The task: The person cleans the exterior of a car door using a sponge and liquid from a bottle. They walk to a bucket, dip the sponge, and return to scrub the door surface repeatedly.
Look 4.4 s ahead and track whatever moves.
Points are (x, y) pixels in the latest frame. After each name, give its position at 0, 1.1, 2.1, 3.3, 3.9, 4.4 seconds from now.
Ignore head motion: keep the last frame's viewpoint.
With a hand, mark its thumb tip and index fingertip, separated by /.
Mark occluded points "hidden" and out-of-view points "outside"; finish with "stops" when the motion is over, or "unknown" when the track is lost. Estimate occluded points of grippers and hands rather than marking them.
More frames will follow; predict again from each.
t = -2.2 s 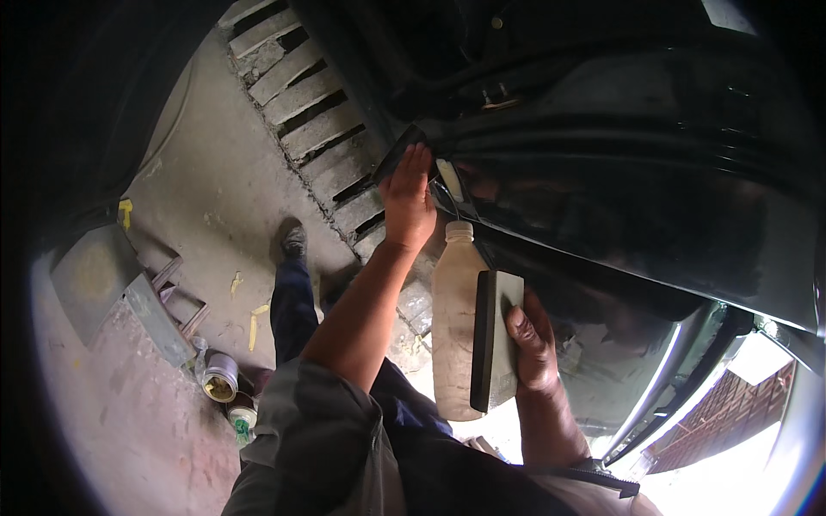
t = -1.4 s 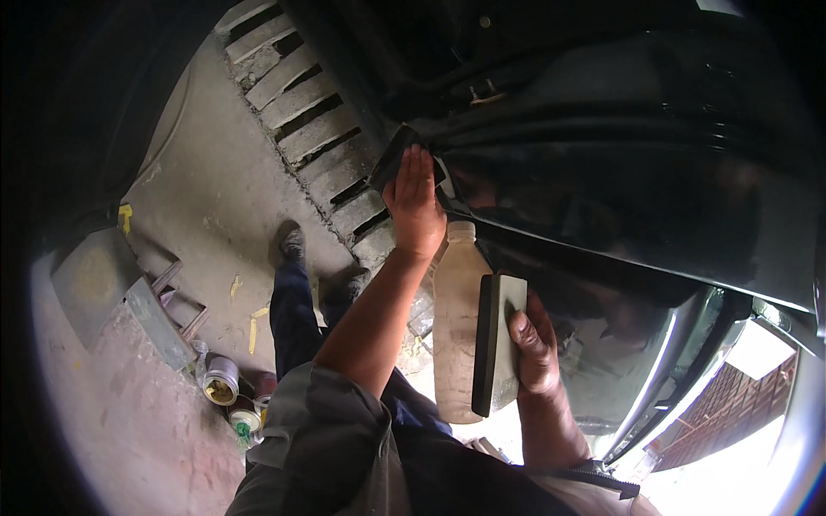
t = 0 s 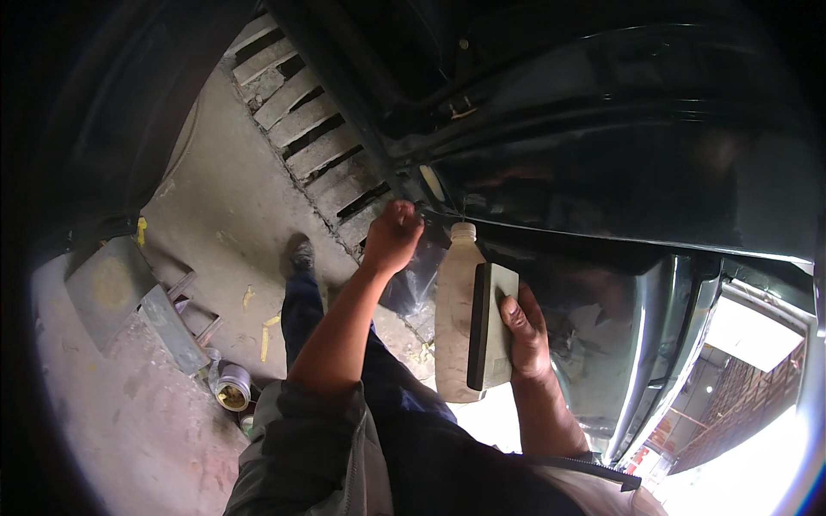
translucent plastic bottle: (457, 316) (473, 336) (478, 335) (486, 346) (474, 400) (482, 445)
green and black sanding block: (492, 326) (508, 351) (512, 346) (526, 369) (502, 428) (493, 472)
black sanding sheet with yellow edge: (416, 273) hidden hidden (246, 291) hidden hidden
white bottle cap: (463, 231) (476, 252) (483, 254) (489, 245) (538, 304) (561, 386)
left hand: (422, 220)/(409, 210) (451, 232)/(441, 192) (439, 221)/(442, 180) (205, 237)/(198, 223) unknown
right hand: (507, 300)/(494, 275) (524, 329)/(511, 294) (528, 324)/(513, 297) (549, 364)/(525, 287) (533, 441)/(538, 345) (521, 484)/(539, 413)

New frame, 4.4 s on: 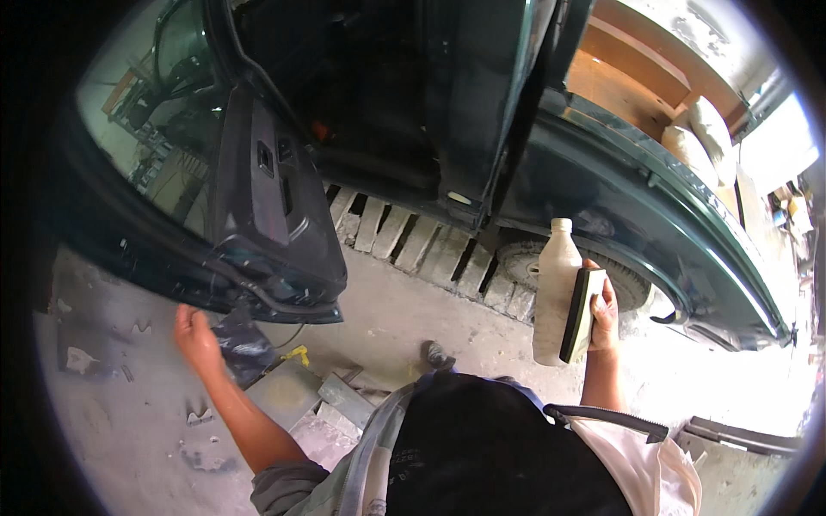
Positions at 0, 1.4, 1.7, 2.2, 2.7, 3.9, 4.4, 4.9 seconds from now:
translucent plastic bottle: (555, 294) (631, 415) (596, 379) (579, 385) (572, 396) (569, 367) (573, 389) (576, 404)
green and black sanding block: (582, 316) (638, 441) (610, 409) (589, 415) (581, 427) (582, 398) (582, 422) (581, 436)
black sanding sheet with yellow edge: (243, 346) (590, 397) (538, 362) (357, 188) (373, 177) (383, 166) (379, 197) (427, 211)
dark green truck door: (219, 187) (323, 55) stops
white bottle cap: (561, 224) (667, 363) (634, 318) (623, 332) (619, 347) (614, 316) (622, 342) (626, 362)
left hand: (202, 310)/(196, 293) (633, 366)/(624, 359) (579, 321)/(574, 320) (336, 136)/(355, 143) (338, 136)/(354, 142) (332, 132)/(353, 137) (360, 147)/(357, 145) (438, 161)/(422, 114)
right hand: (593, 301)/(587, 263) (654, 441)/(657, 393) (633, 407)/(632, 357) (611, 412)/(620, 375) (602, 422)/(615, 390) (603, 390)/(611, 358) (606, 417)/(614, 385) (604, 435)/(615, 402)

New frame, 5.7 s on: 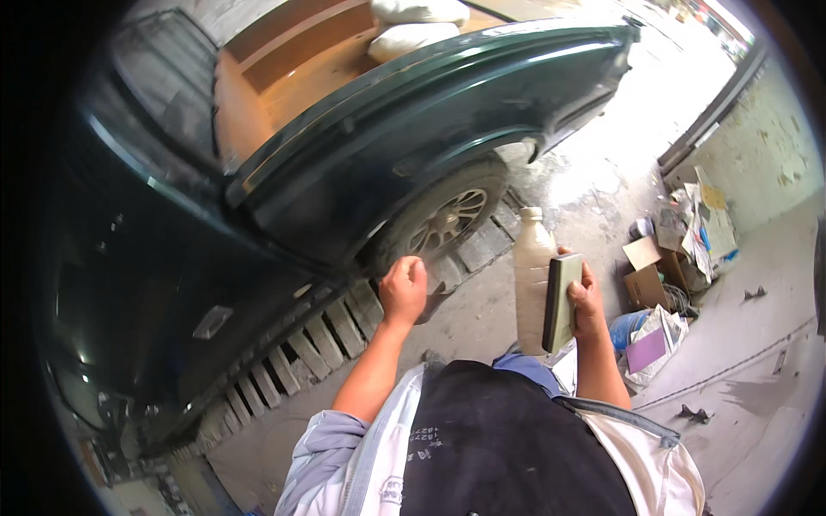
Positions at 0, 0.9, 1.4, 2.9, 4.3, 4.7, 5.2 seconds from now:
translucent plastic bottle: (533, 281) (641, 166) (652, 109) (665, 55) (641, 29) (623, 16) (600, 14)
green and black sanding block: (561, 302) (663, 202) (681, 168) (687, 97) (663, 53) (666, 52) (660, 58)
black sanding sheet with yellow edge: (432, 301) (615, 209) (645, 127) (670, 69) (654, 44) (656, 42) (653, 50)
white bottle cap: (530, 213) (638, 139) (638, 72) (652, 35) (629, 14) outside outside
left hand: (418, 264)/(416, 262) (635, 191)/(627, 171) (652, 104)/(640, 99) (661, 49)/(657, 50) (637, 19)/(633, 23) (622, 9)/(614, 10) (600, 8)/(593, 10)
right hand: (571, 285)/(558, 251) (672, 192)/(659, 172) (692, 157)/(683, 155) (688, 89)/(682, 92) (661, 45)/(654, 48) (662, 44)/(658, 48) (658, 52)/(658, 56)

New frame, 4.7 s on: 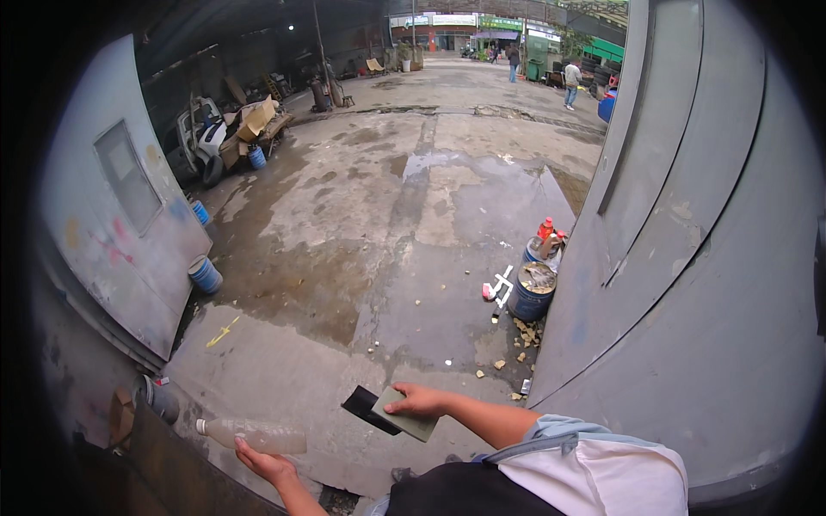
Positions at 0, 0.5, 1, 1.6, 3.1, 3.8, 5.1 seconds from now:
translucent plastic bottle: (256, 436) (238, 414) (215, 383) (189, 366) (129, 346) (104, 363) (95, 380)
green and black sanding block: (407, 413) (395, 348) (317, 305) (226, 300) (119, 309) (100, 328) (93, 354)
black sanding sheet with yellow edge: (368, 408) (386, 339) (318, 302) (235, 308) (128, 333) (111, 350) (104, 360)
white bottle cap: (201, 426) (200, 394) (190, 363) (173, 357) (121, 348) (97, 370) (93, 371)
left hand: (233, 441)/(234, 431) (224, 408)/(225, 403) (212, 378)/(209, 375) (191, 358)/(186, 363) (129, 339)/(129, 348) (103, 358)/(101, 372) (95, 376)/(94, 374)
right hand: (383, 409)/(385, 400) (395, 346)/(402, 335) (324, 312)/(335, 300) (240, 304)/(243, 296) (130, 318)/(128, 321) (110, 336)/(109, 339) (103, 360)/(107, 351)

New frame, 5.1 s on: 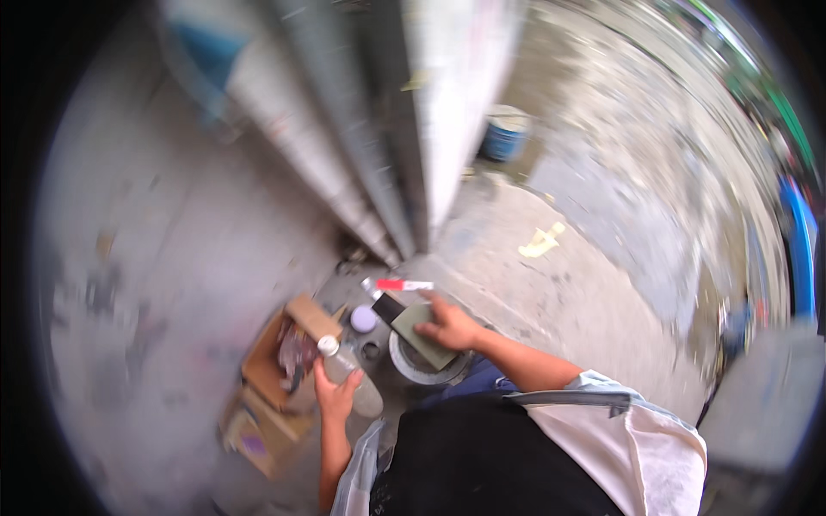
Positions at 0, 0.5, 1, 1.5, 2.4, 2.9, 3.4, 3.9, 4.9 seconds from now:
translucent plastic bottle: (350, 377) (394, 355) (376, 356) (398, 380) (417, 407) (423, 341) (421, 342) (409, 339) (416, 341)
green and black sanding block: (425, 335) (457, 356) (491, 388) (597, 489) (566, 485) stops
black sanding sheet with yellow edge: (388, 308) (451, 317) (510, 348) (606, 487) (587, 484) stops
white bottle cap: (328, 344) (404, 322) (396, 327) (425, 363) (439, 412) (417, 425) (395, 443) stops
left hand: (358, 370)/(328, 350) (411, 362)/(394, 321) (389, 368)/(392, 331) (406, 397)/(417, 358) (410, 418)/(432, 397) (425, 351)/(426, 330) (419, 352)/(420, 332) (406, 351)/(411, 337) (415, 349)/(407, 342)
right hand: (419, 325)/(422, 288) (461, 348)/(480, 319) (502, 387)/(532, 377) (583, 475)/(603, 484) (436, 417)/(453, 400) (411, 426)/(428, 422) (389, 443)/(402, 440) stops

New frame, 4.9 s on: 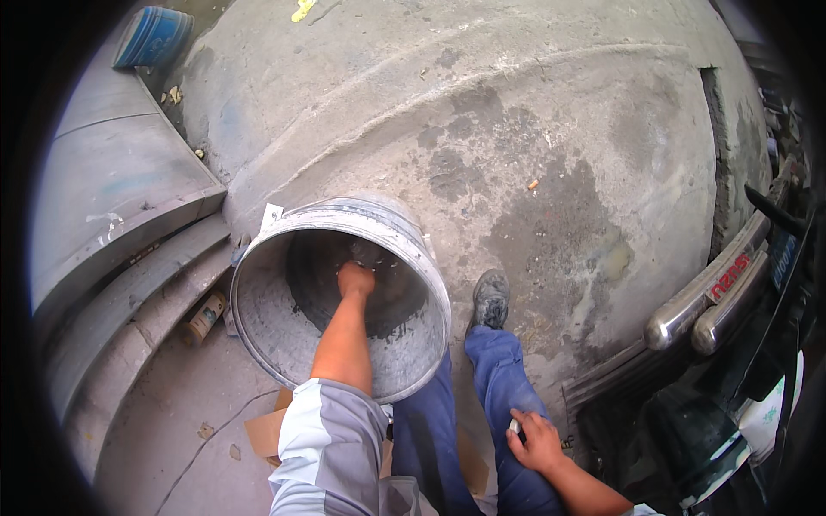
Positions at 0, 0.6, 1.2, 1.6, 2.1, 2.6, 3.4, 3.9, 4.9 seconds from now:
translucent plastic bottle: (363, 255) (353, 258) (359, 257) (362, 255) (364, 249) (352, 389) outside outside hidden
white bottle cap: (514, 426) (514, 426) (513, 427) (513, 427) (508, 422) (437, 515) hidden hidden hidden
left hand: (375, 265)/(361, 270) (374, 277)/(355, 273) (377, 264)/(355, 264) (381, 265)/(357, 261) (384, 266)/(356, 243) (387, 406)/(317, 361) outside outside unknown
right hand: (509, 434)/(513, 412) (508, 434)/(511, 414) (509, 434)/(511, 415) (508, 435)/(511, 415) (504, 431)/(509, 406) outside/(431, 508) unknown

